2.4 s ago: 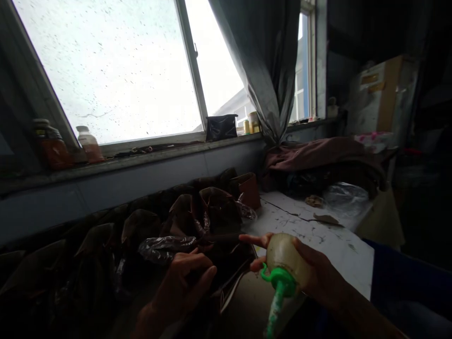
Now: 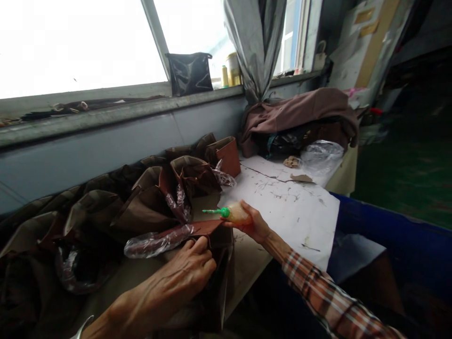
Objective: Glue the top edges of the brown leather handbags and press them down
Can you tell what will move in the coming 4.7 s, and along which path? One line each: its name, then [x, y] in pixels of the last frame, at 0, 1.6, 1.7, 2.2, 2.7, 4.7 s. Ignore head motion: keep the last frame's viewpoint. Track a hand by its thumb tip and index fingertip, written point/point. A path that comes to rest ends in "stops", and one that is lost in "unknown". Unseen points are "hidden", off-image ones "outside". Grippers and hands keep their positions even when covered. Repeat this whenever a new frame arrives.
glue bottle with green nozzle: [237, 214] [232, 219] [234, 218] [243, 226] [233, 236] [266, 231]
brown leather handbag with wrapped handles: hidden [180, 254] [177, 256] [181, 262] [180, 272] [188, 274]
right hand: [237, 199]/[228, 207] [232, 207]/[226, 208] [234, 206]/[226, 208] [238, 209]/[229, 220] [233, 219]/[224, 227] [268, 205]/[244, 216]

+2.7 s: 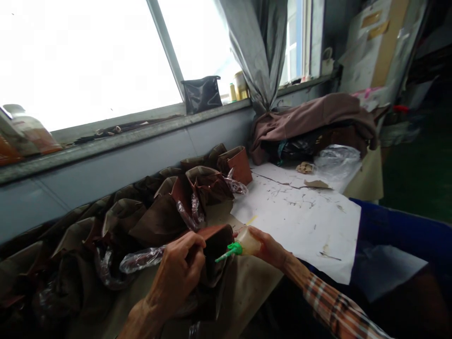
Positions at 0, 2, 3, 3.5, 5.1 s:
glue bottle with green nozzle: [247, 242] [277, 234] [272, 213] [282, 217] [280, 257]
brown leather handbag with wrapped handles: [199, 271] [209, 268] [223, 250] [233, 240] [195, 306]
left hand: [200, 247]/[205, 254] [214, 200]/[202, 216] [224, 216]/[221, 211] [225, 203]/[230, 211] [225, 256]/[212, 258]
right hand: [246, 225]/[238, 233] [278, 210]/[256, 221] [274, 195]/[257, 204] [282, 196]/[266, 206] [276, 248]/[280, 243]

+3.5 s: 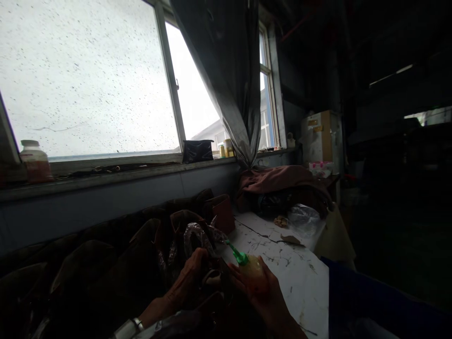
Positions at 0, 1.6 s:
glue bottle with green nozzle: [253, 273] [250, 325]
brown leather handbag with wrapped handles: [205, 301] outside
left hand: [203, 253]/[207, 263] [193, 324]/[178, 328]
right hand: [253, 251]/[240, 260] [247, 312]/[252, 306]

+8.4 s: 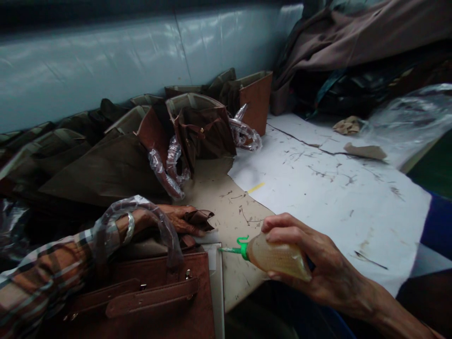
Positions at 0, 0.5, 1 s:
glue bottle with green nozzle: [274, 256] [278, 265] [276, 261]
right hand: [267, 266]/[266, 245] [271, 280]/[269, 253] [269, 276]/[268, 252]

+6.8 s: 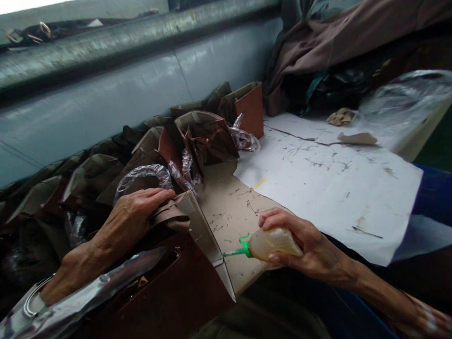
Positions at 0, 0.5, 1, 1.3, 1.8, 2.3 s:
glue bottle with green nozzle: [272, 245] [256, 238] [256, 238] [260, 240] [263, 247] [269, 257]
brown leather handbag with wrapped handles: [159, 278] [165, 274] [167, 276] [168, 285] [166, 305] [167, 316]
left hand: [163, 208]/[178, 198] [160, 208]/[174, 199] [157, 207]/[174, 198] [162, 224]/[171, 208] [150, 262]/[174, 228] [147, 281]/[176, 239]
right hand: [266, 258]/[264, 234] [252, 251]/[250, 230] [252, 252]/[250, 232] [254, 252]/[251, 232] [258, 259]/[253, 239] [264, 277]/[259, 252]

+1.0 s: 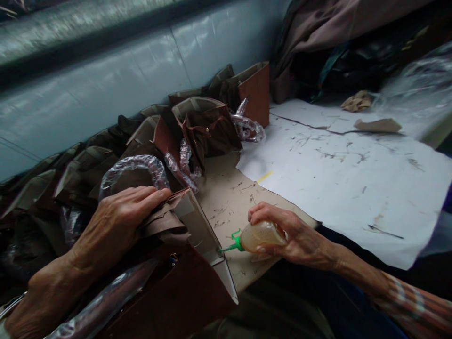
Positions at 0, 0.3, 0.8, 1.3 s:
glue bottle with green nozzle: [260, 237] [264, 240] [267, 247] [275, 259]
brown leather handbag with wrapped handles: [162, 278] [161, 292] [156, 318] [157, 331]
left hand: [151, 203]/[170, 194] [154, 224]/[166, 205] [139, 267]/[168, 228] [137, 287]/[168, 243]
right hand: [256, 253]/[253, 230] [258, 253]/[254, 230] [262, 261]/[257, 237] [269, 281]/[263, 253]

